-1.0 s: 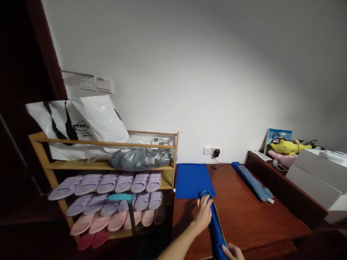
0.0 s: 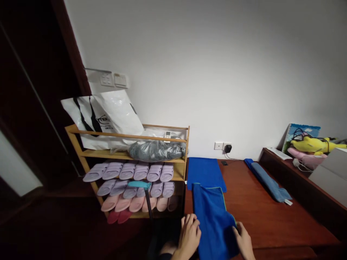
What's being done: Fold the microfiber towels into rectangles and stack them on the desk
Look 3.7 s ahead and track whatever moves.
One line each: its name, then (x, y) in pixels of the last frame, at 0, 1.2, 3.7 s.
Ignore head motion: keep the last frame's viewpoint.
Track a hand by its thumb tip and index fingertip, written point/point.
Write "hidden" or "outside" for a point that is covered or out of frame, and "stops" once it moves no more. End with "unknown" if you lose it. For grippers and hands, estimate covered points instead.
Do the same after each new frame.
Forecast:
blue towel with green trim: (214, 220) (226, 225) (235, 225)
left hand: (198, 228)/(203, 225) (194, 231)/(194, 212) (203, 238)/(201, 224)
right hand: (233, 224)/(232, 222) (262, 222)/(261, 221) (253, 225)/(254, 214)

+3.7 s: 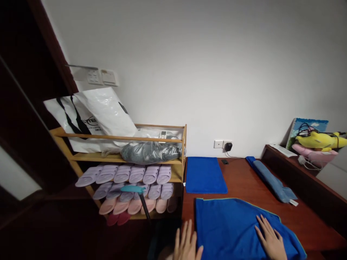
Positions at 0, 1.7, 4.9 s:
blue towel with green trim: (236, 231) (232, 227) (224, 204)
right hand: (256, 230)/(257, 217) (265, 231)/(262, 218) unknown

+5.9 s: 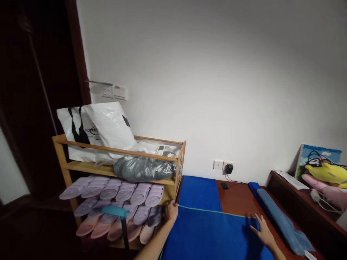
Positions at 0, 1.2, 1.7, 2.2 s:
blue towel with green trim: (217, 237) hidden outside outside

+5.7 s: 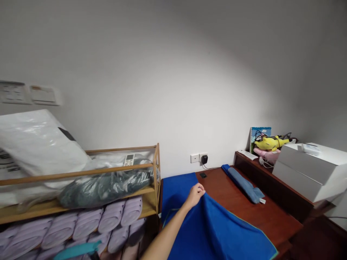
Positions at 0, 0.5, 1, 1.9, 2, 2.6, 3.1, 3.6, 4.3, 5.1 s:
blue towel with green trim: (217, 231) (241, 241) (223, 235) (211, 213) (212, 216) outside outside outside (204, 255) (200, 236)
left hand: (206, 192)/(204, 191) (197, 200)/(197, 198) (175, 204)/(173, 198) (172, 189)/(170, 187) (172, 190)/(170, 187) (132, 254)/(131, 259) (150, 248)/(148, 252) (162, 218)/(161, 216) (168, 213)/(167, 213) (182, 222)/(180, 210)

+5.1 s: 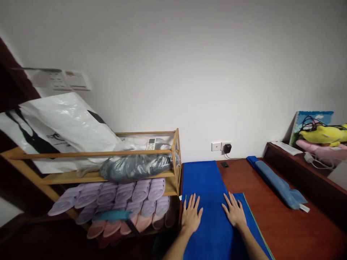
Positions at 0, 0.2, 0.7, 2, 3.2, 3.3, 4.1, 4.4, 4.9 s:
blue towel with green trim: (220, 225) (219, 225) outside outside (219, 246) (215, 229) (210, 214) (211, 221) (215, 230)
plain blue folded towel: (203, 179) (203, 179) (210, 205) (202, 197) stops
left hand: (201, 208)/(200, 195) (203, 212)/(200, 199) (207, 259)/(206, 236) outside (166, 206)/(164, 206) (173, 193)/(171, 194) (194, 210)/(193, 197) (197, 220)/(195, 205) (198, 219)/(197, 204)
right hand: (223, 205)/(225, 193) (224, 208)/(226, 195) (238, 255)/(240, 234) outside/(305, 250) (271, 198)/(266, 192) (255, 189)/(252, 186) (217, 210)/(220, 198) (220, 220)/(223, 206) (206, 219)/(206, 205)

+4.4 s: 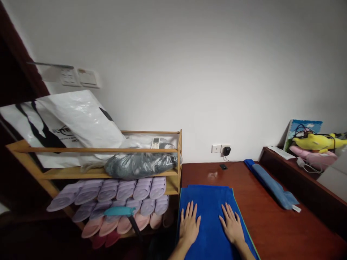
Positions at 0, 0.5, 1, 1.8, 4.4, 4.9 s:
blue towel with green trim: (211, 220) (215, 229) (214, 224) (218, 230) (206, 183) (206, 183)
plain blue folded towel: (208, 187) (208, 187) (208, 187) (219, 189) hidden hidden
light blue-gray towel: (274, 186) (274, 186) (274, 186) (274, 186) (277, 183) (280, 216)
left hand: (198, 218)/(197, 204) (200, 217)/(199, 203) (199, 213)/(198, 200) (208, 240)/(208, 221) unknown
right hand: (220, 219)/(222, 206) (207, 217)/(207, 204) (231, 209)/(234, 199) (223, 230)/(225, 214) (276, 201)/(273, 202) (270, 231)/(272, 220)

